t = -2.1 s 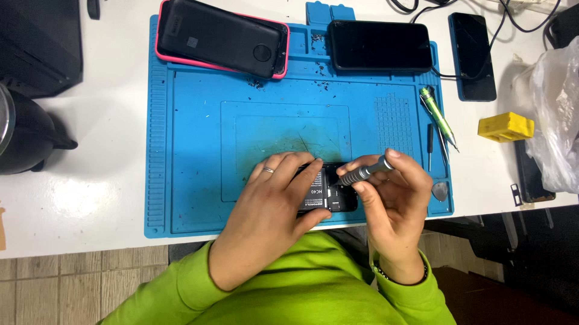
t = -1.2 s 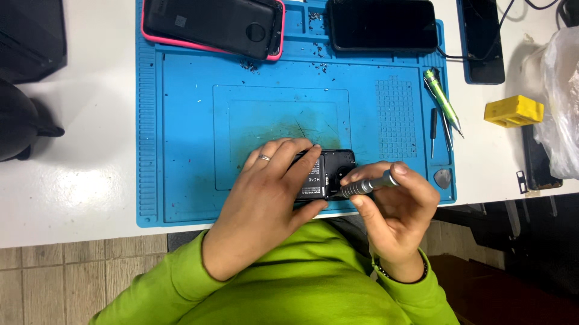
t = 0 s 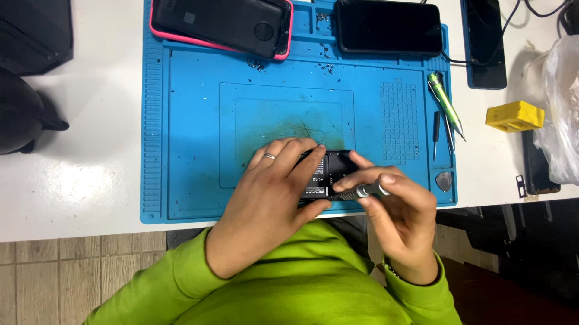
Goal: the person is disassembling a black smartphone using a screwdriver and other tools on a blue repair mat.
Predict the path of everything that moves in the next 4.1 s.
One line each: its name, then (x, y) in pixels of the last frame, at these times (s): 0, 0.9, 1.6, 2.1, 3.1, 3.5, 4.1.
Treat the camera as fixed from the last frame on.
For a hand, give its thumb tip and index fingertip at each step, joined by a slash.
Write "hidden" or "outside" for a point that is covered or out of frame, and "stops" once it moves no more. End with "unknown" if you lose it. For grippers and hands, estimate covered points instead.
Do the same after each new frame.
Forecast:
silver precision screwdriver: (361, 190) (367, 187) (364, 194) (364, 193) (369, 184) (391, 182) (406, 186)
right hand: (361, 200)/(384, 177) (368, 193)/(394, 173) (371, 194)/(393, 179) (369, 193)/(389, 173) (368, 192)/(392, 160) (375, 194)/(422, 169) (391, 197)/(440, 176)

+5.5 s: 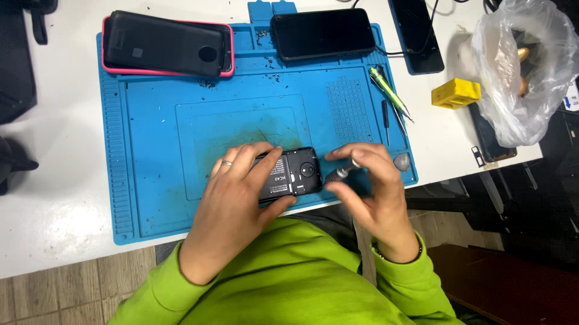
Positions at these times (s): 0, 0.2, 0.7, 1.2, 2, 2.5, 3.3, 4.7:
silver precision screwdriver: (342, 172) (344, 171) (346, 169) (346, 168) (349, 166) (350, 152) (346, 155) (344, 151)
right hand: (334, 189)/(357, 155) (342, 188)/(357, 156) (343, 185)/(361, 153) (343, 179)/(364, 152) (337, 180)/(369, 148) (339, 162)/(373, 134) (331, 170)/(365, 139) (345, 166)/(364, 130)

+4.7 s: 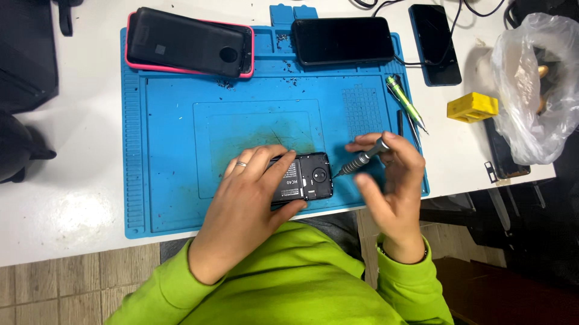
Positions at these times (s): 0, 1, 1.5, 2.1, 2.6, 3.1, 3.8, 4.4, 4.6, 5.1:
black smartphone with exposed battery: (285, 179) (284, 177) (283, 178) (288, 177) (288, 155) (270, 150) (269, 138) (267, 135) (266, 120) (253, 102)
silver precision screwdriver: (361, 160) (360, 159) (361, 162) (374, 156) (410, 146) (406, 142) (415, 138) (400, 144) (396, 148) (284, 194)
left hand: (304, 204)/(294, 157) (304, 202)/(294, 154) (305, 202)/(294, 155) (296, 205)/(299, 166) (288, 149)/(286, 136) (267, 117)/(244, 146) (270, 110)/(239, 128) (270, 112)/(246, 130) (265, 98)/(248, 121) (249, 75)/(240, 108)
right hand: (360, 174)/(383, 140) (362, 170)/(385, 136) (364, 175)/(388, 144) (361, 167)/(399, 135) (401, 152)/(455, 127) (396, 148)/(452, 120) (403, 139)/(468, 112) (388, 150)/(445, 119) (384, 153)/(442, 119) (275, 198)/(286, 195)

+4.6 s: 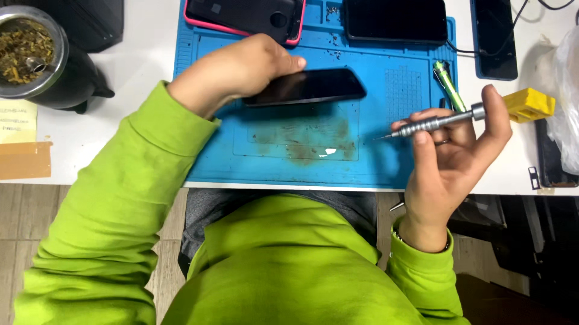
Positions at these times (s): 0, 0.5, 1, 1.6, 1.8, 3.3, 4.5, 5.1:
black smartphone with exposed battery: (305, 88) (297, 62) (297, 65) (292, 64) (293, 64) (293, 60) (322, 142) (317, 146)
silver precision screwdriver: (434, 124) (312, 159) (289, 153) (321, 104) (328, 99) (368, 116) (449, 94) (440, 99)
left hand: (307, 66)/(287, 87) (298, 35)/(284, 66) (293, 31)/(270, 72) (289, 28)/(265, 74) (287, 28)/(265, 74) (285, 25)/(259, 61) (314, 151)/(324, 151) (337, 178)/(333, 126)
right hand: (421, 128)/(491, 97) (303, 162)/(314, 160) (289, 151)/(290, 142) (318, 109)/(329, 101) (325, 106)/(334, 99) (363, 115)/(344, 93) (441, 98)/(449, 90) (422, 107)/(480, 76)

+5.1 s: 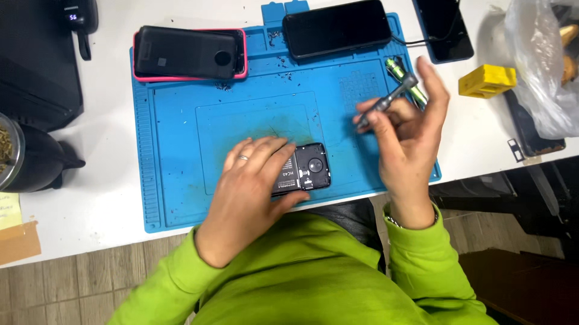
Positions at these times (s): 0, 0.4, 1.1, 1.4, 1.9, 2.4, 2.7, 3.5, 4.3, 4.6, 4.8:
silver precision screwdriver: (385, 103) (356, 142) (352, 144) (343, 145) (345, 147) (344, 145) (342, 144) (343, 145) (349, 144) (361, 139) (358, 140)
left hand: (310, 196)/(294, 147) (331, 186)/(309, 139) (329, 182)/(305, 139) (331, 181)/(304, 139) (330, 182)/(303, 139) (330, 181)/(302, 140) (329, 181)/(302, 140) (330, 183)/(302, 140) (330, 183)/(303, 140) (333, 185)/(306, 142) (334, 187)/(307, 142)
right hand: (370, 113)/(414, 74) (344, 153)/(376, 118) (343, 154)/(376, 121) (348, 155)/(363, 119) (341, 159)/(362, 124) (332, 164)/(359, 123) (338, 161)/(354, 123) (339, 159)/(357, 118) (336, 161)/(366, 116) (346, 157)/(382, 110) (347, 156)/(382, 111)

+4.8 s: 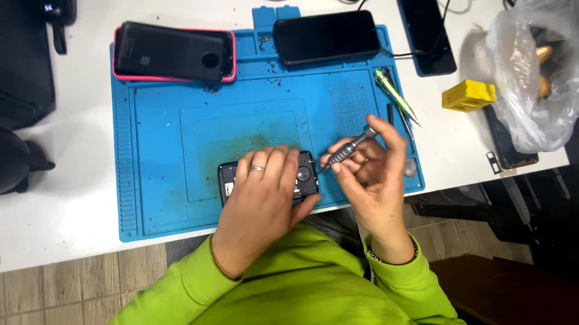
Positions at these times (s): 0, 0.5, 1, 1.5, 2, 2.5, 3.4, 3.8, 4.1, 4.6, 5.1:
silver precision screwdriver: (346, 150) (347, 150) (346, 147) (341, 144) (350, 144) (362, 175) (363, 158) (340, 199) (353, 204) (385, 198) (372, 168)
left hand: (322, 196)/(295, 149) (320, 197)/(297, 150) (319, 198)/(294, 152) (317, 200)/(293, 156) (318, 204)/(294, 160) (307, 215)/(283, 159) (229, 201)/(232, 231) (280, 218)/(285, 170) (286, 208)/(279, 150) (284, 209)/(294, 145) (278, 210)/(301, 164)
right hand: (336, 165)/(371, 121) (336, 165)/(369, 118) (334, 162)/(367, 114) (330, 159)/(364, 108) (336, 157)/(378, 109) (333, 177)/(367, 165) (349, 167)/(408, 129) (326, 202)/(379, 182) (344, 204)/(385, 212) (374, 194)/(427, 202) (364, 172)/(418, 142)

